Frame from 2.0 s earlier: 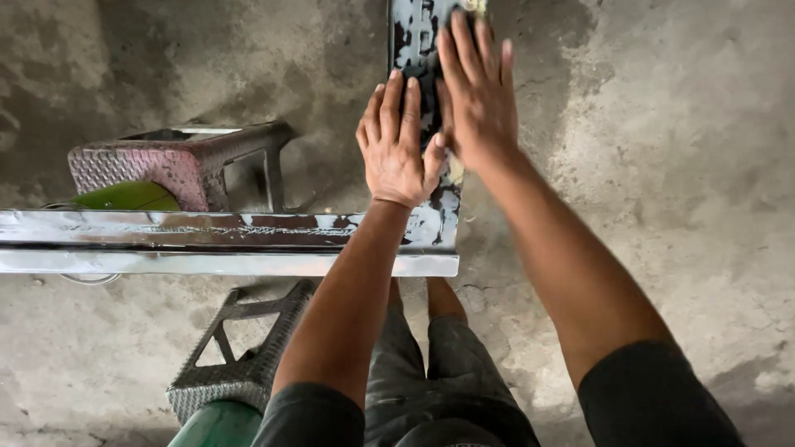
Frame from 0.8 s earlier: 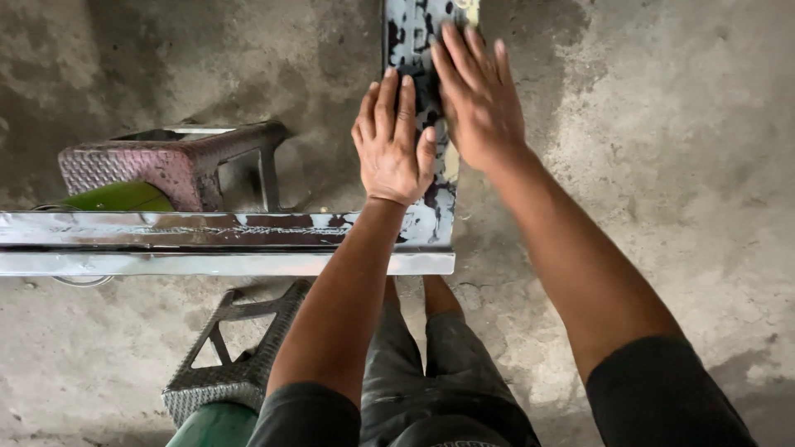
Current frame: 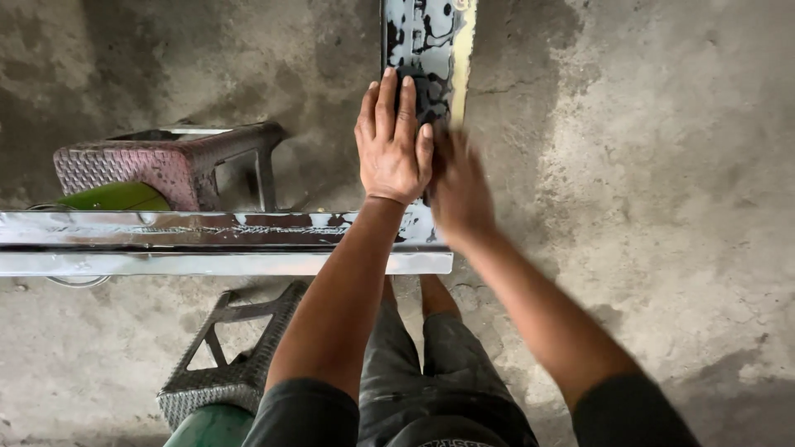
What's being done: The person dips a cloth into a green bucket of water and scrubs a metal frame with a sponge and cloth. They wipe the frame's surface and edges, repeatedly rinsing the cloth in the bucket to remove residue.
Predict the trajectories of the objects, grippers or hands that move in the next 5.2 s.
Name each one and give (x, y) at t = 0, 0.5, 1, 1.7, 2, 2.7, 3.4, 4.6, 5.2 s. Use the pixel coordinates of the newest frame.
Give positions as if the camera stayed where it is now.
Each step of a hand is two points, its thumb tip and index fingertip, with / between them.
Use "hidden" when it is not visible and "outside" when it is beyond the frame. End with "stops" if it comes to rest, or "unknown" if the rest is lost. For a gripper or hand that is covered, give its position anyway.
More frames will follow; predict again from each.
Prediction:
blue-grey cloth: (405, 89) (412, 94) (415, 172) (426, 232) (443, 288) (461, 278) (454, 252) (445, 237) (437, 246)
dark square sanding sponge: (445, 144) (450, 105) (457, 192) (458, 313) (473, 311) (490, 259) (521, 264) (464, 205) (458, 217)
left hand: (427, 123)/(406, 78) (425, 128)/(410, 86) (416, 206)/(426, 173) (415, 233)/(426, 216) (436, 264)/(456, 267) (478, 269)/(484, 236) (473, 258)/(455, 221) (441, 199)/(449, 198) (440, 209)/(446, 207)
right hand: (429, 169)/(427, 129) (432, 148)/(436, 104) (441, 229)/(442, 194) (475, 317)/(471, 288) (461, 395)/(461, 357) (491, 272)/(520, 218) (514, 265)/(520, 240) (480, 67)/outside (486, 161)/(515, 87)

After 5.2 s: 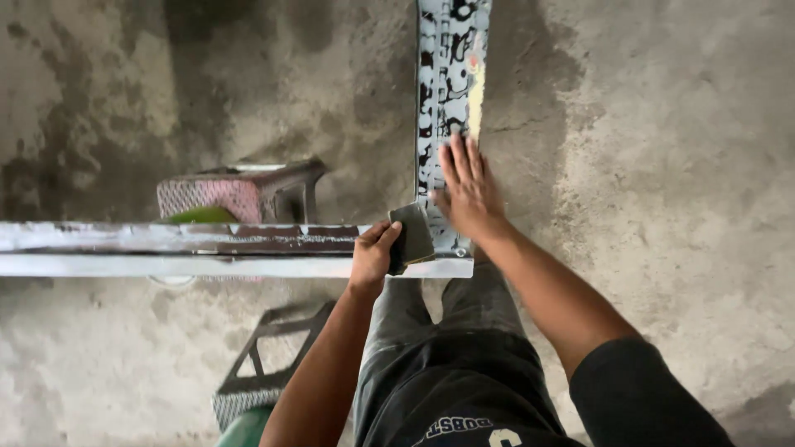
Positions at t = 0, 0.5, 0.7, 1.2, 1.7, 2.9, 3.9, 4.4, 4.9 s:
blue-grey cloth: (395, 253) (389, 244) (388, 241) (404, 211) (403, 74) (449, 1) (408, 7) stops
dark square sanding sponge: (411, 232) (407, 222) (406, 221) (421, 190) (449, 126) (456, 114) (449, 116) (457, 105) (450, 89)
left hand: (397, 225)/(404, 225) (393, 216)/(401, 211) (392, 213)/(400, 209) (405, 185)/(410, 185) (406, 112)/(397, 73) (452, 36)/(464, 3) (417, 43)/(416, 6) (421, 35)/outside (423, 34)/outside
right hand: (429, 192)/(445, 143) (420, 195)/(435, 153) (411, 145)/(422, 99) (426, 183)/(437, 152) (451, 129)/(456, 108) (436, 146)/(444, 114) (431, 145)/(440, 114) (435, 128)/(442, 96) (438, 113)/(441, 93)

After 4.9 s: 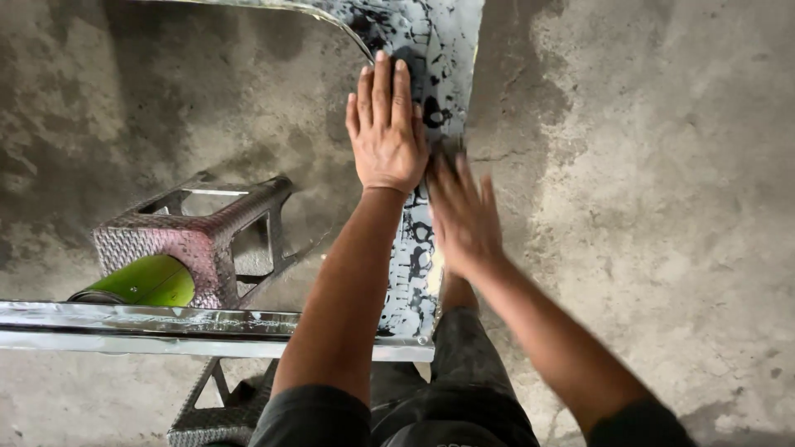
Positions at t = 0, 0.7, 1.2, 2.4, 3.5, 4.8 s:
dark square sanding sponge: (447, 164) (447, 140) (447, 186) (449, 184) (440, 215) (463, 90)
right hand: (433, 194)/(436, 167) (440, 173)/(438, 138) (434, 205)/(435, 173) (435, 206)/(443, 171) (423, 234)/(430, 199) (434, 134)/(450, 87)

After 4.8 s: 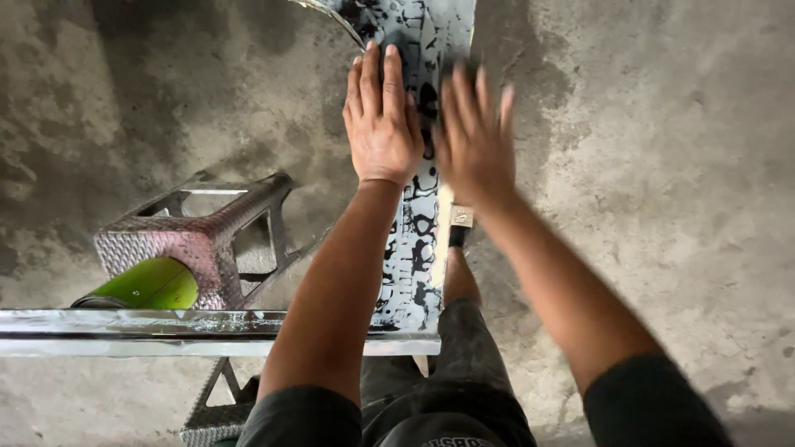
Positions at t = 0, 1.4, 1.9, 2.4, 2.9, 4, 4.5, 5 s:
blue-grey cloth: (394, 55) (385, 41) (384, 41) (394, 47) (391, 43) (394, 48) (390, 44) (387, 40)
dark square sanding sponge: (461, 82) (464, 123) (457, 119) (444, 55) hidden (449, 84) (439, 153) (446, 178)
left hand: (406, 96)/(388, 47) (401, 89)/(381, 37) stops
right hand: (432, 128)/(448, 79) (425, 178)/(452, 121) (418, 169)/(445, 119) (422, 129)/(428, 76) (418, 82)/(426, 36) (418, 142)/(436, 103) (426, 192)/(429, 147) (413, 212)/(434, 166)

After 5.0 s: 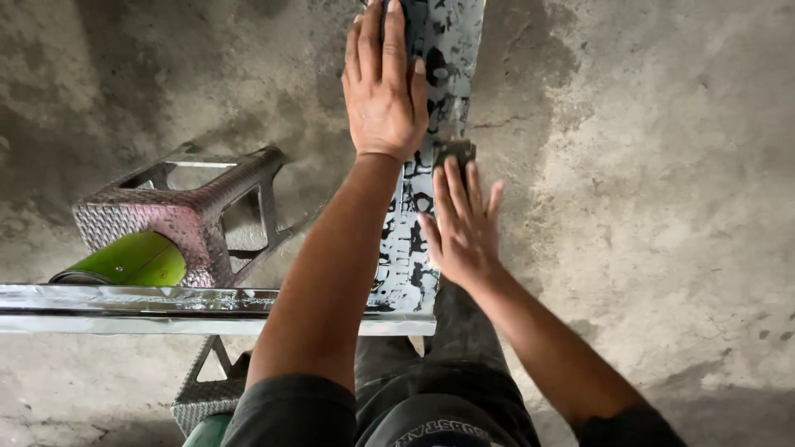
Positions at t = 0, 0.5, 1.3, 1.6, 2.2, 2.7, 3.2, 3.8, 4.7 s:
dark square sanding sponge: (455, 164) (450, 135) (449, 94) (452, 69) (459, 47) (465, 23) outside (474, 17) (458, 61)
right hand: (420, 199)/(442, 151) (420, 171)/(441, 124) (421, 145)/(435, 94) (416, 128)/(431, 71) (419, 105)/(438, 50) (433, 38)/outside (431, 73)/(458, 11) (434, 79)/(462, 22) (420, 116)/(441, 57)

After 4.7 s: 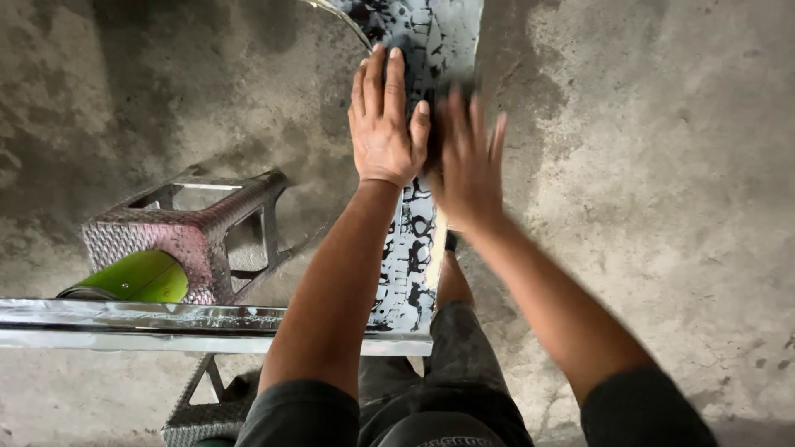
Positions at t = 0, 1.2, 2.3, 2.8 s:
dark square sanding sponge: (457, 104) (463, 52) (453, 137) (449, 201)
right hand: (423, 151)/(442, 100) (428, 109)/(446, 59) (425, 176)/(442, 130) (419, 222)/(431, 179)

